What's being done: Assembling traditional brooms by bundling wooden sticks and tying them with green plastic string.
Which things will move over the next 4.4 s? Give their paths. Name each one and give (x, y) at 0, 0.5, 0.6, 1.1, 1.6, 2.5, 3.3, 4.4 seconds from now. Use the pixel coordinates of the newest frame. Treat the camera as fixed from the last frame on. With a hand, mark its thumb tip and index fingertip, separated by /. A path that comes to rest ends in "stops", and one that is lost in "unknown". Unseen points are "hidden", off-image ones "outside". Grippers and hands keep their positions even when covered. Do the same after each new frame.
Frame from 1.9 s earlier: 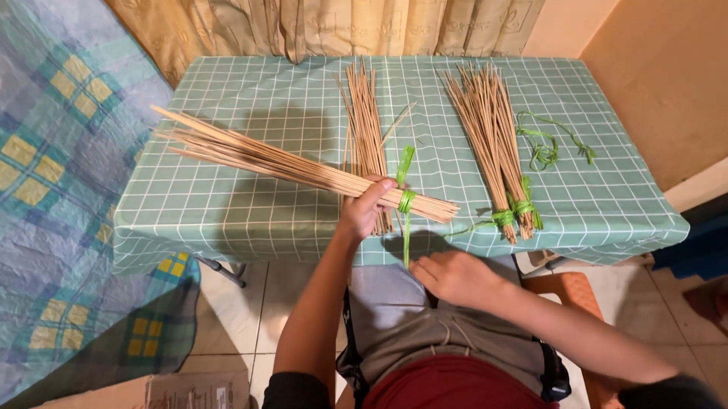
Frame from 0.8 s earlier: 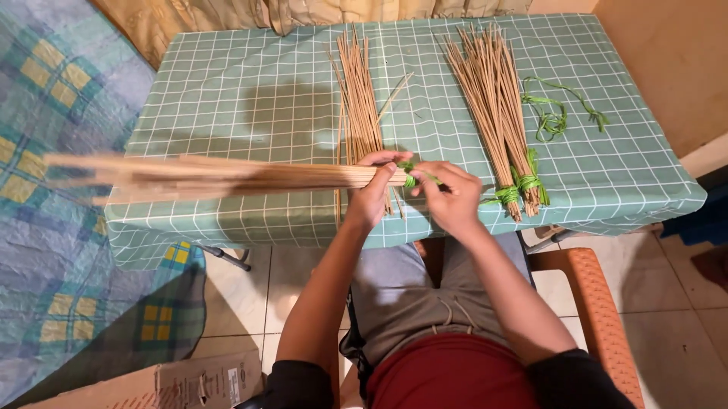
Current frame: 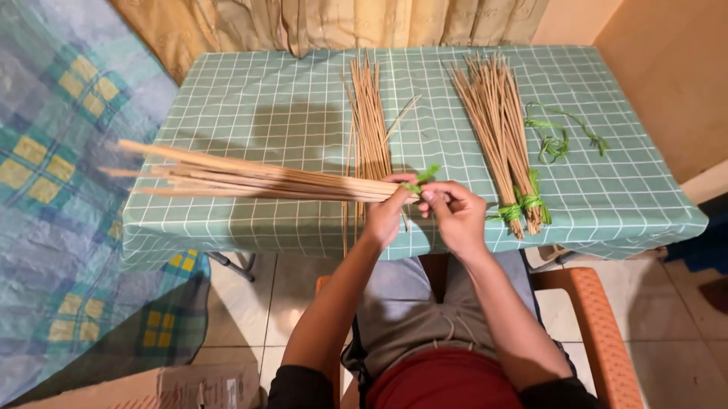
bundle of wooden sticks tied with green string: (284, 184) (277, 171) (278, 167) (272, 165) (275, 165) (276, 138) (270, 161) (290, 160)
green plastic string: (417, 185) (416, 189) (423, 190) (417, 199) (419, 196) (419, 195) (429, 190) (427, 203)
left hand: (416, 184)/(412, 176) (421, 186)/(415, 181) (422, 184)/(417, 181) (423, 182)/(417, 181) (430, 190)/(424, 191) (426, 185)/(414, 188) (439, 193)/(428, 200) (422, 187)/(413, 194)
right hand: (425, 191)/(423, 187) (425, 195)/(427, 188) (425, 196)/(430, 177) (429, 200)/(423, 194) (429, 197)/(434, 190) (429, 204)/(420, 204) (439, 195)/(437, 184) (433, 207)/(434, 203)

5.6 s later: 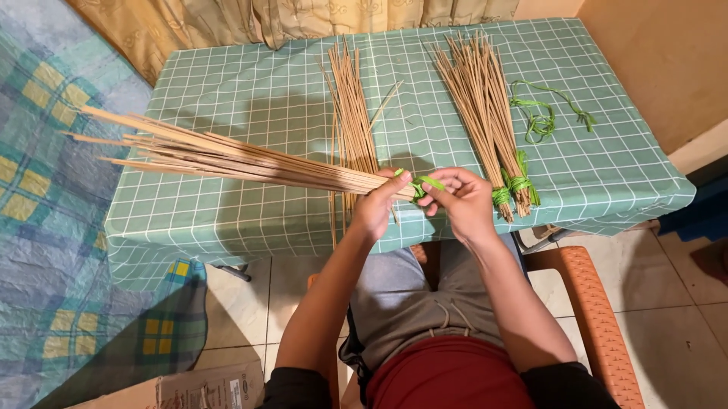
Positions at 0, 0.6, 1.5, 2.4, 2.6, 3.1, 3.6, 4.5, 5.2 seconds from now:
bundle of wooden sticks tied with green string: (271, 167) (270, 169) (258, 162) (271, 146) (271, 140) (279, 145) (280, 142) (311, 110) (376, 85)
green plastic string: (419, 186) (413, 193) (422, 185) (429, 197) (428, 200) (416, 204) (413, 205) (407, 217) (420, 204)
left hand: (408, 176)/(398, 179) (411, 177)/(403, 183) (429, 186)/(418, 193) (423, 191)/(409, 197) (421, 192)/(408, 199) (410, 187)/(395, 194) (405, 185)/(396, 192) (411, 182)/(393, 179) (418, 177)/(412, 168)
right hand: (424, 184)/(429, 175) (429, 190)/(417, 187) (430, 190)/(428, 179) (430, 197)/(432, 193) (427, 201)/(433, 196) (422, 199)/(426, 203) (426, 189)/(426, 195) (422, 217)/(425, 198) (420, 207)/(430, 160)

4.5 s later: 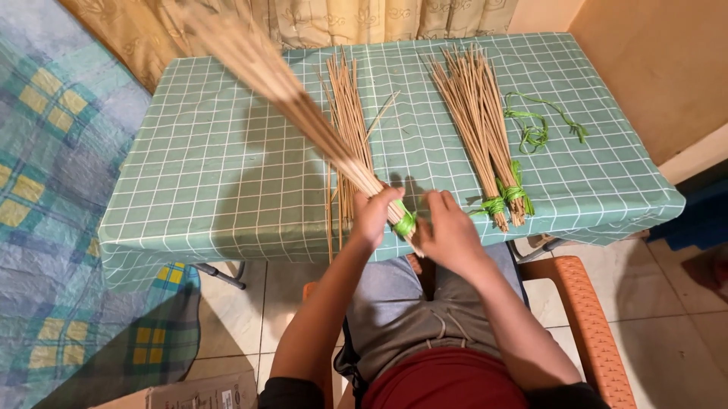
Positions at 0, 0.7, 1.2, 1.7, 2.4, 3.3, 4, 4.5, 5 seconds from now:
bundle of wooden sticks tied with green string: (309, 119) (374, 96) (441, 125) (446, 132) stops
green plastic string: (404, 225) (417, 213) (444, 199) (471, 185) stops
untied handful of wooden sticks: hidden hidden hidden hidden (385, 147) (340, 157) (308, 151) (318, 132) (328, 135)
left hand: (408, 191)/(390, 187) (415, 186)/(409, 177) (369, 174)/(369, 169) (327, 161)/(324, 154) (342, 163)/(342, 155) (366, 160)/(386, 161) (317, 161)/(338, 171) (329, 160)/(350, 167) (342, 165)/(362, 168)
right hand: (418, 226)/(421, 207) (416, 215)/(426, 169) (446, 186)/(454, 161) (418, 195)/(420, 186) (408, 189)/(405, 168) (403, 207)/(389, 188) (390, 225)/(382, 206) (411, 205)/(413, 199) (443, 199)/(435, 183)

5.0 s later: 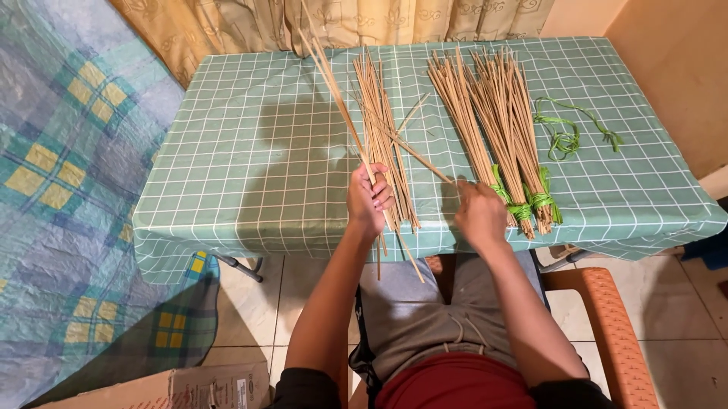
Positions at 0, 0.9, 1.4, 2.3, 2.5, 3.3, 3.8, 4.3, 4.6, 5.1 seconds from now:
untied handful of wooden sticks: (353, 134) (378, 142) (337, 128) (355, 121) (350, 119) (339, 118) (375, 117) (352, 127) (354, 107) (362, 108)
left hand: (364, 165)/(384, 169) (380, 163)/(399, 179) (356, 161)/(375, 165) (363, 162)/(381, 153) (359, 159)/(376, 160) (363, 165)/(358, 181) (386, 142)/(383, 156) (362, 146)/(366, 168) (377, 156)/(376, 171) (378, 156)/(392, 166)
right hand: (464, 203)/(456, 187) (403, 225)/(404, 206) (409, 237)/(411, 227) (392, 249)/(406, 261) (394, 257)/(393, 261) (391, 250)/(396, 244) (407, 242)/(419, 251) (406, 242)/(401, 252) (433, 223)/(424, 232) (468, 201)/(458, 218)

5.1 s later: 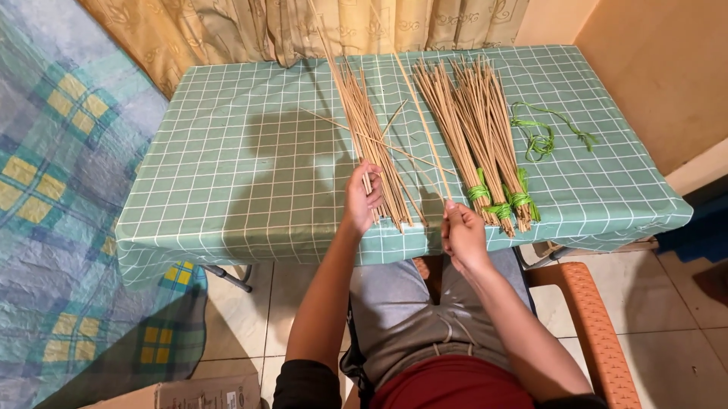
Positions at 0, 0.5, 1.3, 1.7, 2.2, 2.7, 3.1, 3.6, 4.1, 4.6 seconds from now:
untied handful of wooden sticks: (347, 114) (375, 124) (368, 125) (376, 119) (386, 128) (357, 123) (360, 123) (364, 120) (374, 117) (364, 126)
left hand: (364, 160)/(378, 170) (393, 166)/(406, 189) (368, 157)/(385, 165) (374, 159)/(395, 157) (393, 169)/(404, 183) (357, 156)/(378, 173) (362, 158)/(382, 174) (368, 156)/(386, 173) (393, 160)/(400, 171) (357, 161)/(394, 178)
right hand: (453, 202)/(444, 218) (400, 231)/(395, 247) (442, 175)/(432, 155) (452, 187)/(455, 160) (396, 217)/(403, 204) (421, 208)/(419, 196) (460, 213)/(460, 209) (507, 178)/(505, 180) (417, 213)/(411, 221) (396, 228)/(402, 241)

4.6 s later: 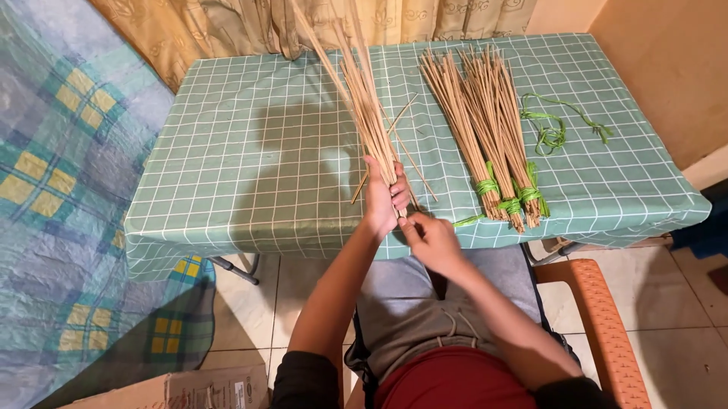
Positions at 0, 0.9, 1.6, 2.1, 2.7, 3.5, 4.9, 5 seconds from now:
untied handful of wooden sticks: (369, 119) (337, 108) (346, 110) (365, 111) (353, 119) (368, 119) (394, 116) (377, 119)
pile of loose wooden sticks: (371, 136) (371, 136) (371, 136) (397, 138) (390, 140) stops
left hand: (361, 155)/(399, 172) (336, 148)/(359, 169) (343, 151)/(367, 173) (355, 151)/(372, 175) (352, 154)/(373, 174) (394, 153)/(400, 168) (384, 157)/(413, 171) (376, 156)/(403, 170)
right hand: (401, 223)/(406, 236) (425, 206)/(430, 194) (423, 208)/(420, 187) (426, 205)/(424, 192) (457, 189)/(463, 168) (406, 219)/(406, 207) (407, 228)/(419, 217) (409, 218)/(416, 212)

